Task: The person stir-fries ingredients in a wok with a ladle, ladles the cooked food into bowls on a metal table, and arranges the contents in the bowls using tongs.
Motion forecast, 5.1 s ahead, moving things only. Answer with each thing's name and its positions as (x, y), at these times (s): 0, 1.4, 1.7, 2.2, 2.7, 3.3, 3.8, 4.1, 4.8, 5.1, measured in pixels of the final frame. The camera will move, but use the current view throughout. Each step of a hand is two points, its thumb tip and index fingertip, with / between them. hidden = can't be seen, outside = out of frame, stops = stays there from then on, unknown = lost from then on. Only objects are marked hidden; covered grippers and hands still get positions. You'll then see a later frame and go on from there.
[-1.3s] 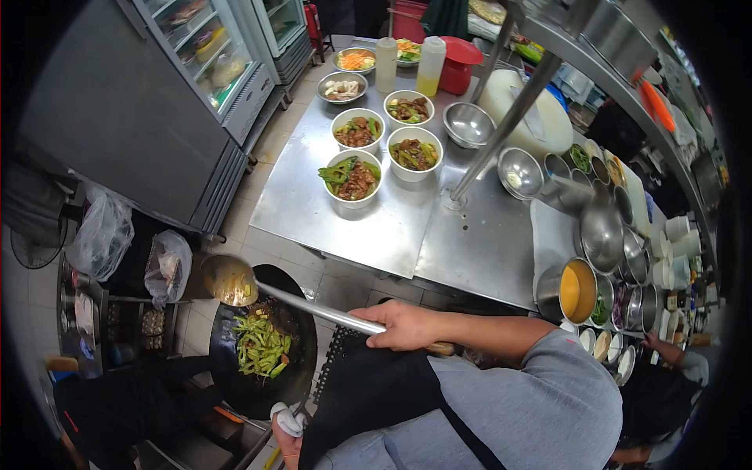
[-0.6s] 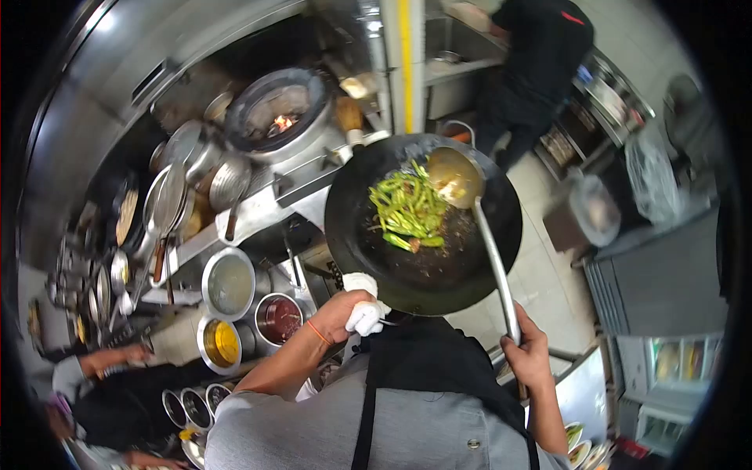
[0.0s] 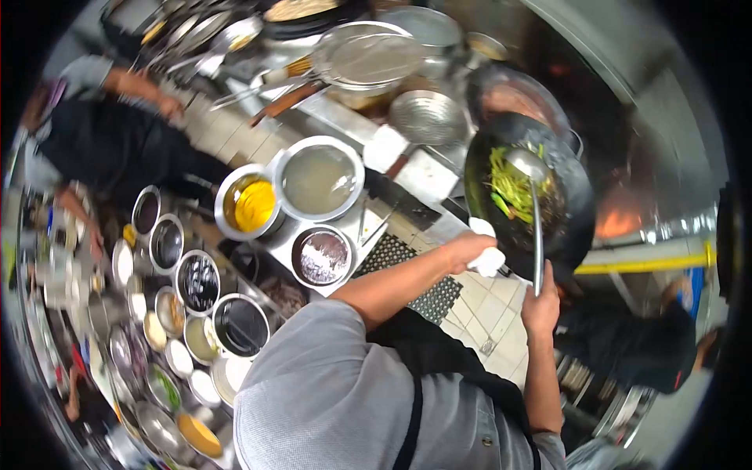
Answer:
white folded towel: (485, 249) (408, 458) outside outside outside stops
metal tongs: (370, 226) (376, 234) (340, 326) outside outside outside outside outside outside outside
left hand: (494, 244)/(498, 249) (405, 458)/(407, 458) outside outside outside stops
right hand: (533, 290)/(550, 261) (405, 275)/(403, 266) (369, 325)/(374, 313) outside outside outside outside outside outside outside

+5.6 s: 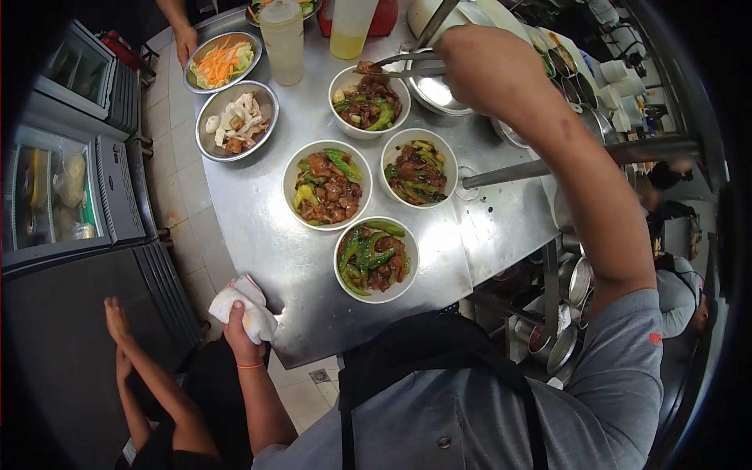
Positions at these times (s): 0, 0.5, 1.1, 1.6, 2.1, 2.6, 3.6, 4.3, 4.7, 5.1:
metal tongs: (409, 65) (478, 149) (455, 178) (403, 168) (485, 198) (428, 261) (434, 285) (486, 199) (435, 276) (438, 274)
right hand: (466, 75)/(459, 65) (528, 165)/(524, 162) (508, 191)/(509, 184) (457, 182)/(451, 171) (524, 226)/(524, 204) (479, 280)/(471, 259) (481, 302)/(477, 280) (516, 233)/(520, 212) (487, 289)/(483, 273) (488, 292)/(489, 284)

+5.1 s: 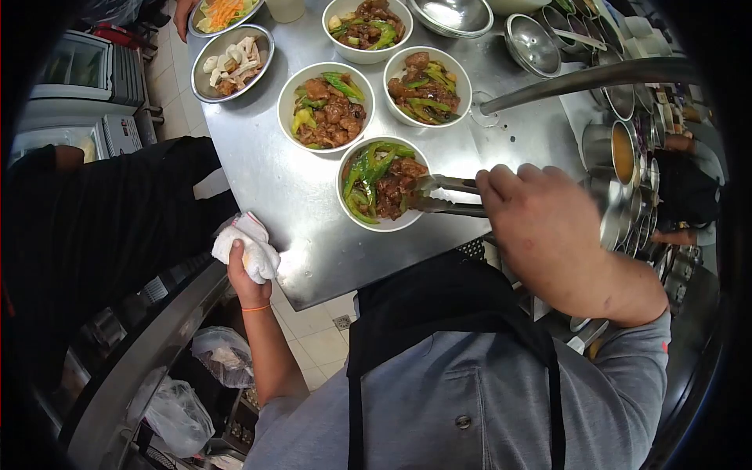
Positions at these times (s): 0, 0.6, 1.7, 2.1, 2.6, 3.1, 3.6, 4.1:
white folded towel: (247, 246) (246, 247) (245, 246) (279, 277) (535, 303) (548, 339) (599, 313) (601, 358)
metal tongs: (450, 195) (445, 188) (518, 89) (543, 141) (564, 350) (554, 331) (547, 317) (547, 317)
left hand: (235, 240)/(245, 227) (232, 242)/(241, 227) (231, 243)/(241, 222) (258, 278)/(280, 220) (549, 308)/(541, 273) (558, 339)/(547, 320) (606, 317)/(599, 310) (605, 362)/(598, 366)
right hand: (508, 214)/(509, 203) (502, 209)/(504, 207) (554, 134)/(556, 107) (569, 189)/(574, 158) (559, 344)/(552, 349) (550, 304)/(543, 305) (554, 331)/(554, 329) (535, 423)/(520, 418)

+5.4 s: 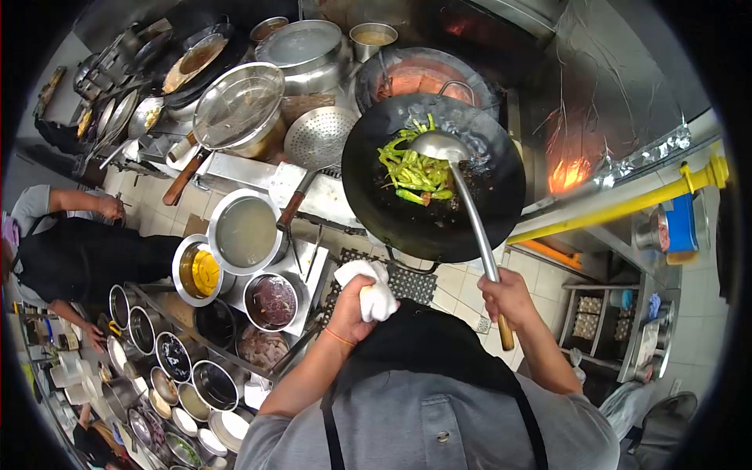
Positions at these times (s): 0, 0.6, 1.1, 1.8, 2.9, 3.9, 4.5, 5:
black wok: (434, 179) (438, 174) (429, 170) (432, 161) (432, 161) (413, 281) outside outside
long metal ladle with wooden grip: (470, 211) (495, 204) (479, 193) (473, 230) (515, 212) (518, 293) outside outside
white folded towel: (369, 289) (409, 262) (392, 253) (376, 292) (388, 335) (456, 389) (529, 461) (538, 439)
left hand: (368, 276)/(381, 275) (415, 251)/(418, 254) (400, 242)/(401, 244) (387, 279)/(391, 282) (376, 322)/(393, 316) (461, 381)/(462, 373) (525, 461)/(522, 460) (533, 444)/(525, 443)
right hand: (480, 281)/(483, 288) (506, 250)/(504, 233) (495, 232)/(491, 219) (521, 255)/(511, 227) (514, 225)/(510, 218) (551, 263)/(531, 266) outside outside

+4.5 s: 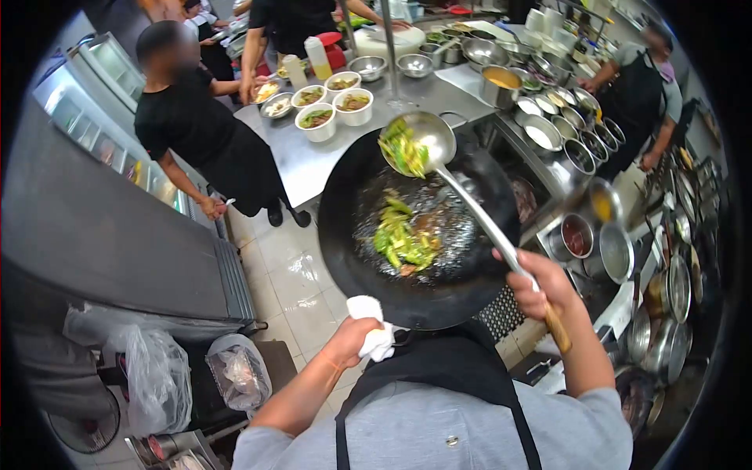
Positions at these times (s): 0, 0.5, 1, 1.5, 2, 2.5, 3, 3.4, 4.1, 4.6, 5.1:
black wok: (418, 223) (322, 264) (337, 311) (350, 321) (354, 327) (357, 328) (361, 333) (365, 328) (355, 315) (371, 333) (372, 280)
long metal ladle with wooden grip: (479, 214) (398, 100) (394, 105) (396, 97) (401, 88) (396, 99) (395, 87) (398, 89) (385, 252) (407, 319) (428, 199)
white folded towel: (371, 328) (377, 356) (432, 362) (444, 368) (443, 372) (442, 375) (447, 376) (447, 370) (434, 352) (424, 364) (449, 342)
left hand: (381, 324)/(386, 322) (375, 347)/(379, 339) (424, 352)/(423, 347) (438, 362)/(437, 353) (440, 365)/(442, 360) (438, 371)/(442, 366) (441, 370)/(445, 363) (447, 364)/(448, 358) (428, 347)/(430, 343) (417, 359)/(420, 355) (443, 335)/(445, 329)
right hand: (524, 251)/(502, 251) (412, 118)/(412, 121) (415, 123)/(412, 124) (415, 113)/(412, 113) (419, 104)/(414, 106) (416, 115)/(412, 115) (414, 102)/(410, 102) (419, 105)/(419, 107) (423, 243)/(416, 245) (431, 295)/(426, 300) (471, 181)/(461, 195)

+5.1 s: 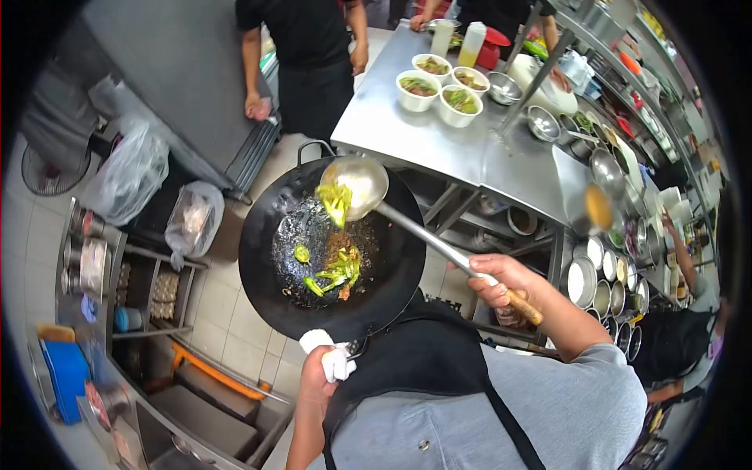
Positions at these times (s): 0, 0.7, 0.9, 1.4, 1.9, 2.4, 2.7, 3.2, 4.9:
black wok: (333, 249) (340, 260) (336, 272) (328, 267) (318, 276) (349, 276) (364, 225) (356, 209) (334, 276)
long metal ladle with wooden grip: (425, 237) (471, 111) (476, 106) (458, 157) (384, 275) (408, 268) (489, 187) (527, 110) (513, 115)
white folded towel: (329, 355) (366, 361) (363, 369) (357, 358) (358, 333) (380, 363) (380, 340) (379, 332) (360, 368)
left hand: (330, 346)/(338, 343) (366, 352)/(371, 350) (360, 360)/(364, 358) (354, 349)/(361, 346) (355, 324)/(362, 323) (377, 353)/(385, 346) (381, 331)/(386, 324) (370, 322)/(385, 319) (351, 359)/(358, 355)
right hand: (474, 261)/(455, 263) (485, 140)/(482, 135) (484, 131)/(483, 133) (489, 187)/(478, 183) (413, 283)/(410, 283) (456, 271)/(449, 276) (542, 210)/(518, 217) (533, 123)/(527, 125) (519, 136)/(513, 137)

